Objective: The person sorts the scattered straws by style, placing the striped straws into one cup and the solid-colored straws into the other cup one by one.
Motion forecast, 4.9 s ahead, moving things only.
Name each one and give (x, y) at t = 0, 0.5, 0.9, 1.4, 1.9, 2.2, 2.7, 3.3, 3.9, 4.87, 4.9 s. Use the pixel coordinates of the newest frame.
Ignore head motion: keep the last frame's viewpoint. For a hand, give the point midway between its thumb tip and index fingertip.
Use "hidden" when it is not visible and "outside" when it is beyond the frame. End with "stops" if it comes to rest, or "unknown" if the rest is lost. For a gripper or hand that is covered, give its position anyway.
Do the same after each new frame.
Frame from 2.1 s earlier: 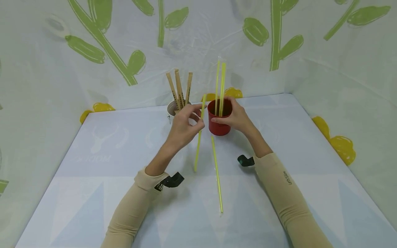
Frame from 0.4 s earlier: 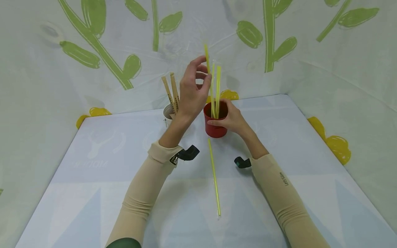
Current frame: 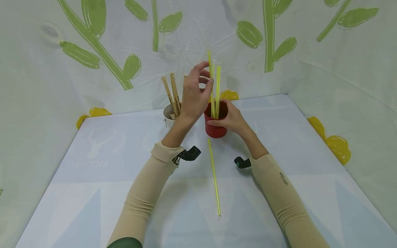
yellow wrapped straw: (212, 87) (215, 91) (217, 93) (217, 93) (217, 93) (217, 93) hidden hidden hidden hidden hidden
left hand: (210, 70) (214, 81) (216, 89) (215, 92) (214, 95) (213, 97) (213, 105) (208, 125) (209, 138) (209, 155) (209, 155)

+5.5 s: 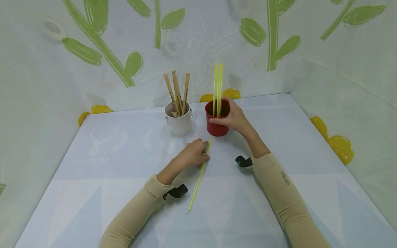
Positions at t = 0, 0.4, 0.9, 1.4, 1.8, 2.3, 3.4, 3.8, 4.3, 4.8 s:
yellow wrapped straw: (200, 175) (198, 175) (198, 175) (195, 174) (193, 168) (191, 165) (193, 156) (199, 142) (199, 120) (204, 100)
left hand: (208, 156) (207, 155) (207, 154) (207, 152) (206, 148) (204, 143) (205, 136) (206, 123) (197, 101) (201, 86)

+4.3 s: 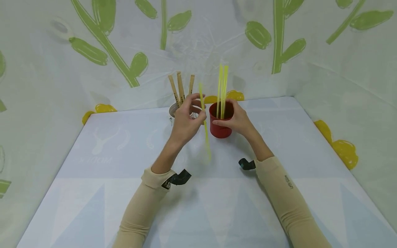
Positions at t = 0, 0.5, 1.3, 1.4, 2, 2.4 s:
yellow wrapped straw: (205, 122) (210, 102) (211, 78) (212, 79) (211, 73) (217, 84)
left hand: (203, 103) (207, 88) (207, 65) (208, 65) (207, 62) (214, 73)

